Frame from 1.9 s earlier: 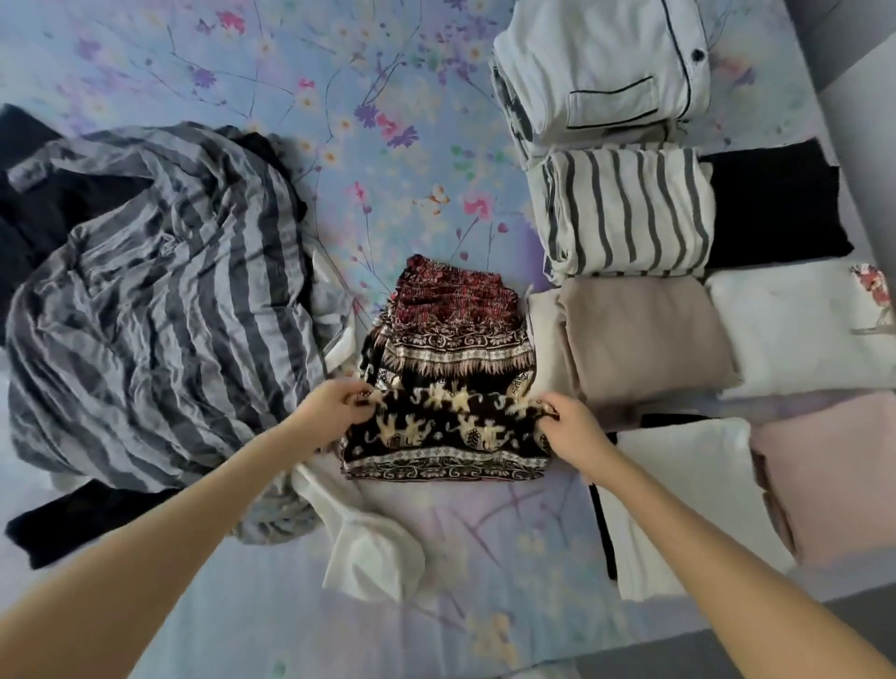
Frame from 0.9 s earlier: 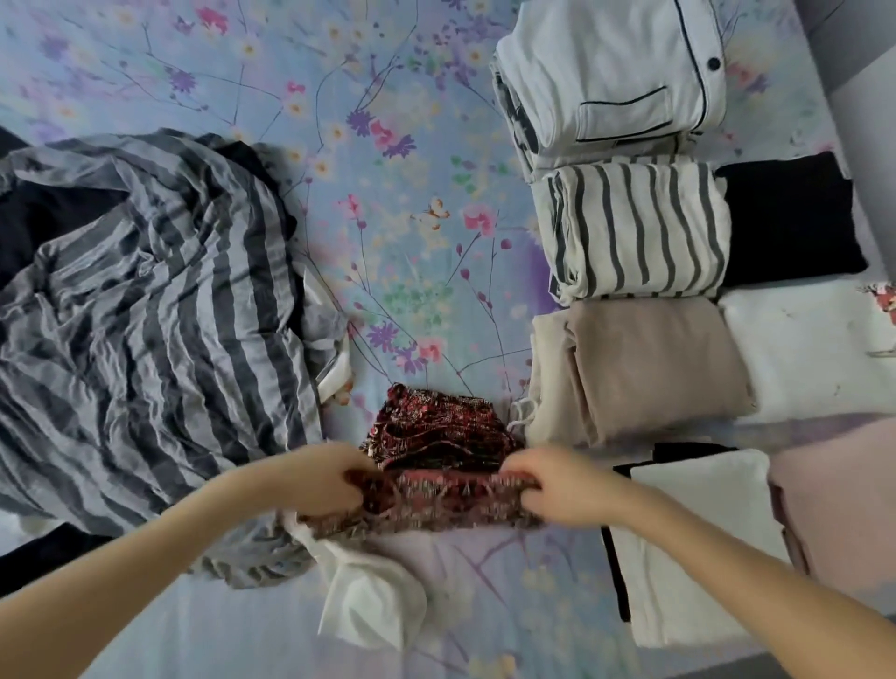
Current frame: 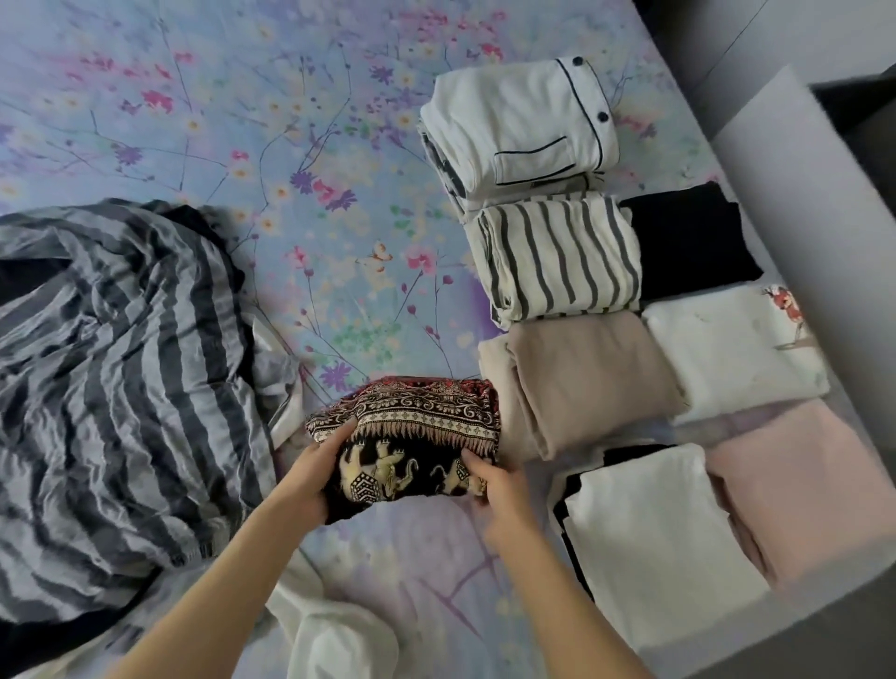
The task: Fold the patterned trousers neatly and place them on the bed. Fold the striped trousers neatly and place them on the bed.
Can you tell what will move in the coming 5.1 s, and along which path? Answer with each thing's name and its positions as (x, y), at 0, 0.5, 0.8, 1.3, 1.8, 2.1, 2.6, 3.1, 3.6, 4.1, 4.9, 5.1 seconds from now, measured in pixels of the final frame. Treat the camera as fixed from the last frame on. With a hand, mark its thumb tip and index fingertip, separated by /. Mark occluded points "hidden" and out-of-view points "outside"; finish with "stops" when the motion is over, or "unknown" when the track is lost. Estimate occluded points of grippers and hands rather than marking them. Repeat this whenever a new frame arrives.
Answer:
red and black elephant-patterned trousers: (412, 441) (515, 481) (622, 537) (667, 358) (565, 246) (561, 246) (557, 247) stops
grey and charcoal striped trousers: (119, 413) (119, 413) (119, 413) (119, 413) (119, 413) (119, 413) (119, 413) (119, 413) (119, 413) (20, 415) hidden hidden
left hand: (362, 423)/(373, 441) (509, 560)/(528, 495) (536, 449)/(595, 511) (584, 304)/(593, 356) (510, 200)/(490, 260) (557, 235)/(540, 201) (558, 235)/(550, 218) (275, 412)/(264, 392) (163, 631)/(128, 571) (82, 560)/(35, 524) unknown
right hand: (455, 458)/(466, 450) (580, 501)/(508, 444) (766, 554)/(703, 506) (775, 342)/(770, 309) (637, 226)/(633, 210) (623, 230)/(617, 227) (576, 220)/(565, 219) (386, 316)/(380, 321) (261, 534)/(260, 493) (182, 480)/(186, 462) unknown

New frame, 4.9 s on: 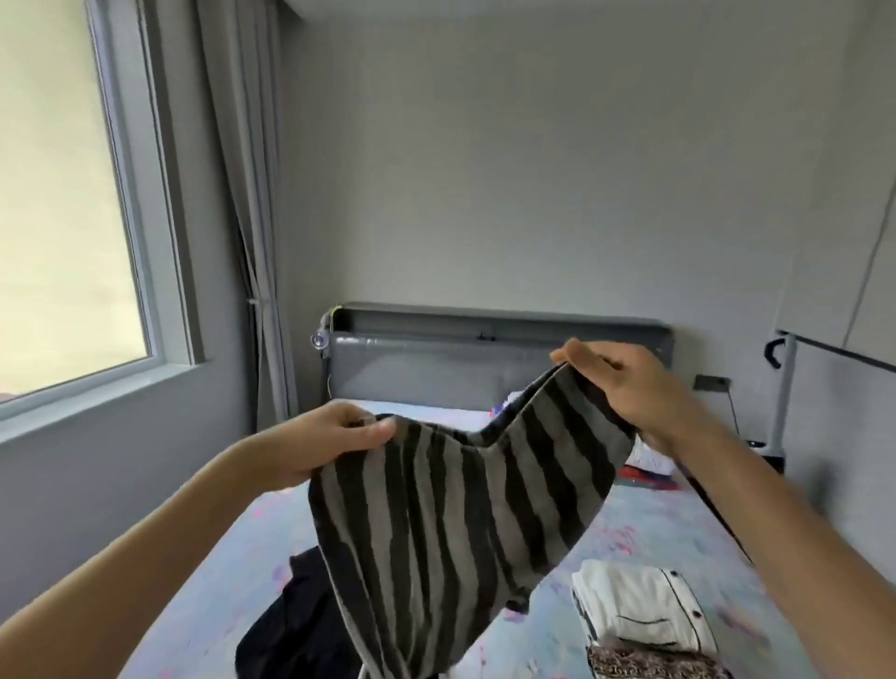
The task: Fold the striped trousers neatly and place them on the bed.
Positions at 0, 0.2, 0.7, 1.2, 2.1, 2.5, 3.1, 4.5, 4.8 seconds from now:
grey and charcoal striped trousers: (455, 518) (474, 472) (514, 508) (500, 580) (489, 568) (480, 560) (549, 499) outside outside
left hand: (406, 416)/(373, 461) (381, 331)/(365, 360) (466, 331)/(443, 357) (557, 444)/(499, 452) (382, 477)/(410, 442) (337, 422)/(355, 407) (319, 344)/(326, 353) outside outside
right hand: (564, 332)/(561, 381) (706, 301)/(634, 346) (614, 341)/(610, 367) (514, 498)/(483, 442) (460, 507)/(458, 484) (412, 467)/(407, 445) (446, 307)/(452, 369) outside outside

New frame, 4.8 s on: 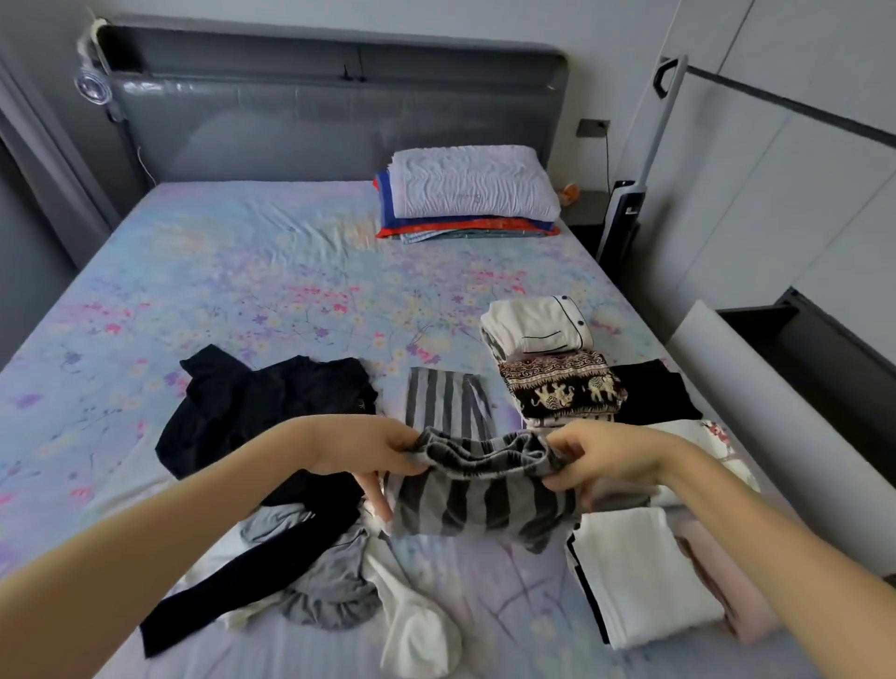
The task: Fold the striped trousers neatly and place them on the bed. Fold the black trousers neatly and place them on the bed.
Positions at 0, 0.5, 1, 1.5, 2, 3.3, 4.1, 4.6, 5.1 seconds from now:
grey and charcoal striped trousers: (473, 476) (453, 442) (449, 456) (448, 463) (449, 403) (558, 382) stops
black long-sleeved garment: (266, 409) (266, 409) (266, 409) (266, 409) (266, 409) (266, 409) (266, 409) (283, 436) (284, 435)
left hand: (432, 464)/(443, 480) (425, 383)/(429, 386) (422, 389)/(420, 380) (409, 551)/(422, 531) (411, 368)/(412, 375) (526, 370)/(518, 378) (367, 455)/(371, 451) (357, 518)/(343, 501) (325, 448)/(334, 448)
right hand: (544, 486)/(531, 482) (491, 385)/(484, 385) (473, 387)/(471, 381) (493, 530)/(487, 533) (491, 376)/(485, 372) (600, 366)/(614, 354) (459, 416)/(461, 413) (392, 483)/(392, 487) (393, 464)/(391, 465)

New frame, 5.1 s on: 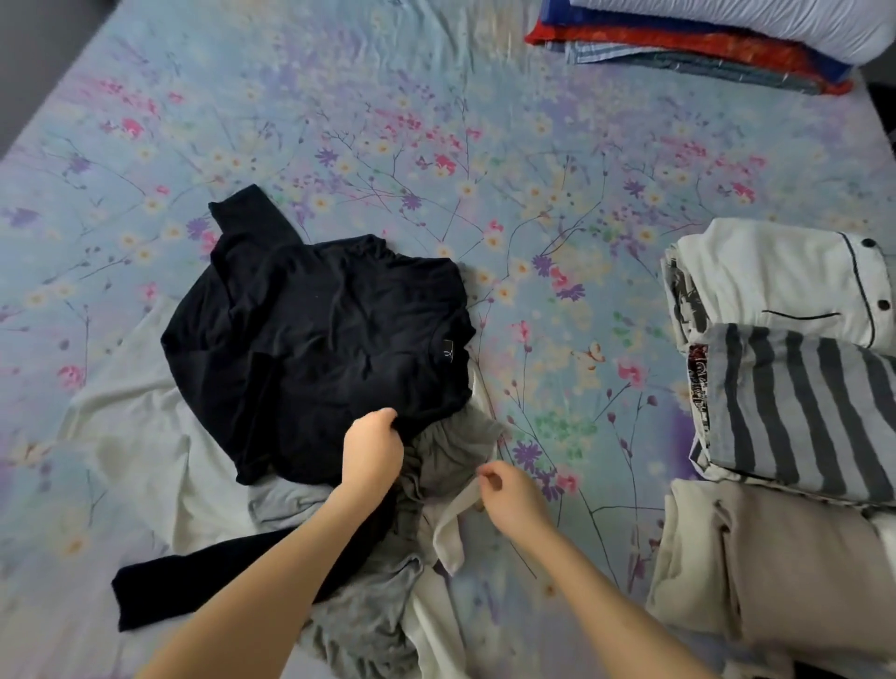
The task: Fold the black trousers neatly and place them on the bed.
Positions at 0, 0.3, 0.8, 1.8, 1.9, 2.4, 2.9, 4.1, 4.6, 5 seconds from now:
black long-sleeved garment: (333, 357) (321, 338) (321, 436) hidden hidden hidden hidden hidden hidden hidden
left hand: (381, 425)/(395, 421) (470, 433)/(456, 427) unknown
right hand: (479, 474)/(474, 467) (436, 408)/(448, 342) unknown

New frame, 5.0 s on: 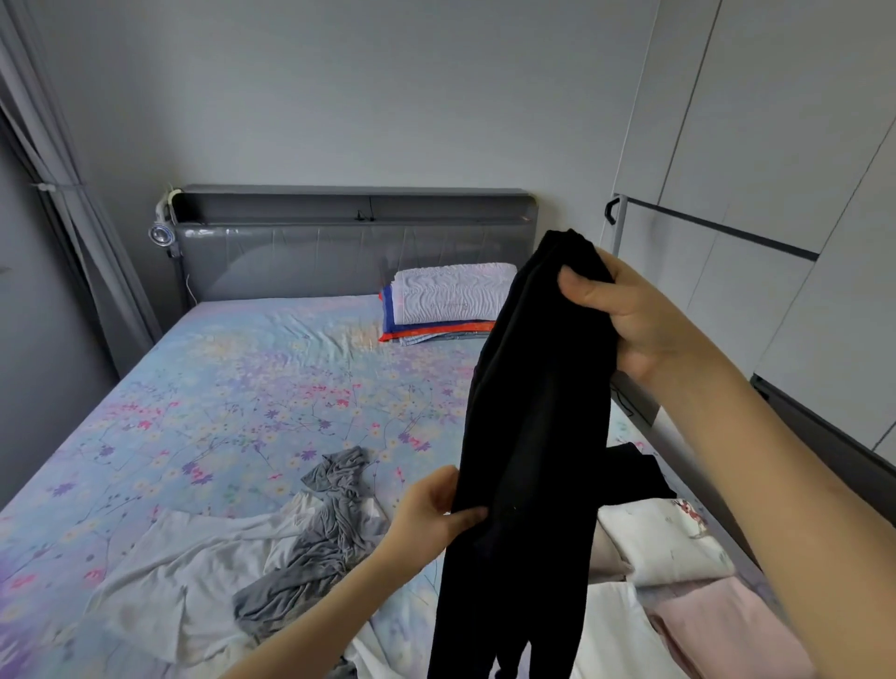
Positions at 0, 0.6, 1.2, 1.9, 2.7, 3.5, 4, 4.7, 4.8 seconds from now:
black long-sleeved garment: (535, 455) (486, 497) (421, 382) (421, 545) (407, 531) (398, 491) (422, 489) (436, 516) (436, 514)
left hand: (489, 514)/(464, 490) (314, 475)/(309, 484) (301, 398)/(306, 384) (323, 594)/(329, 580) (310, 475)/(318, 486) (365, 434)/(367, 430) (386, 420)/(393, 415) (419, 477)/(408, 487) (426, 474)/(414, 485)
right hand: (556, 276)/(541, 261) (527, 459)/(519, 436) (447, 332)/(436, 321) (466, 592)/(448, 595) (422, 599)/(416, 585) (351, 455)/(353, 435) (421, 438)/(418, 426) (450, 463)/(452, 475) (445, 458)/(444, 468)

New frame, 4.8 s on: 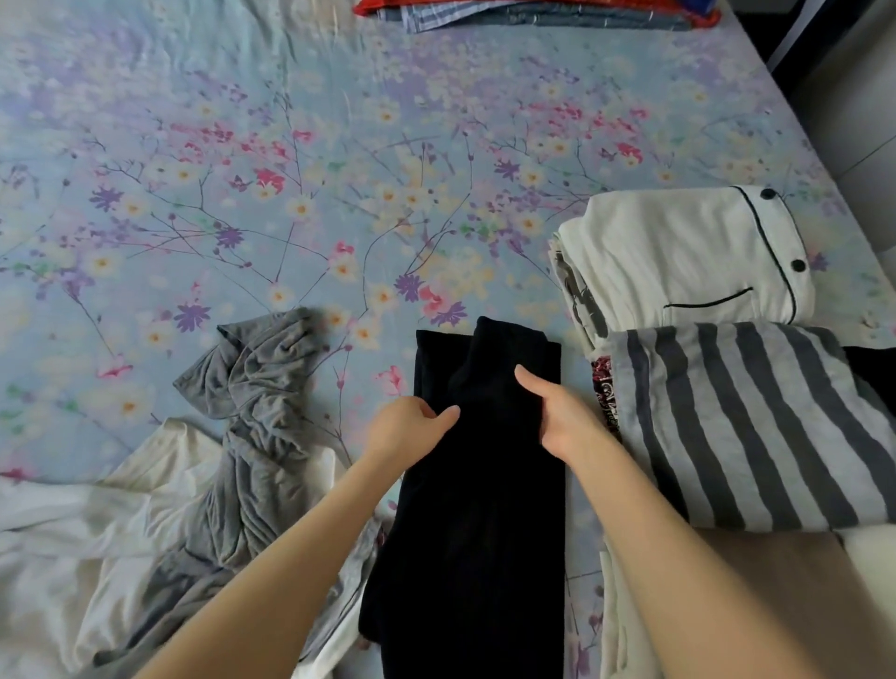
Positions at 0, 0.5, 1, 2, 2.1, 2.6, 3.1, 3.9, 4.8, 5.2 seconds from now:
black long-sleeved garment: (476, 511) (481, 504) (483, 581) (495, 467) (496, 466) (497, 476) (495, 571) outside (819, 666) outside
left hand: (457, 405)/(427, 433) (458, 413)/(445, 393) (407, 591)/(385, 558) (465, 499)/(441, 510) (452, 517)/(424, 509) (437, 580)/(457, 547) (427, 489)/(405, 460) outside/(621, 656) (549, 548)/(565, 616) outside
right hand: (504, 371)/(498, 382) (518, 361)/(525, 349) (547, 622)/(554, 602) (533, 514)/(544, 545) (540, 528)/(551, 544) (573, 596)/(535, 572) (546, 483)/(548, 465) outside/(765, 678) (723, 619)/(725, 573) outside

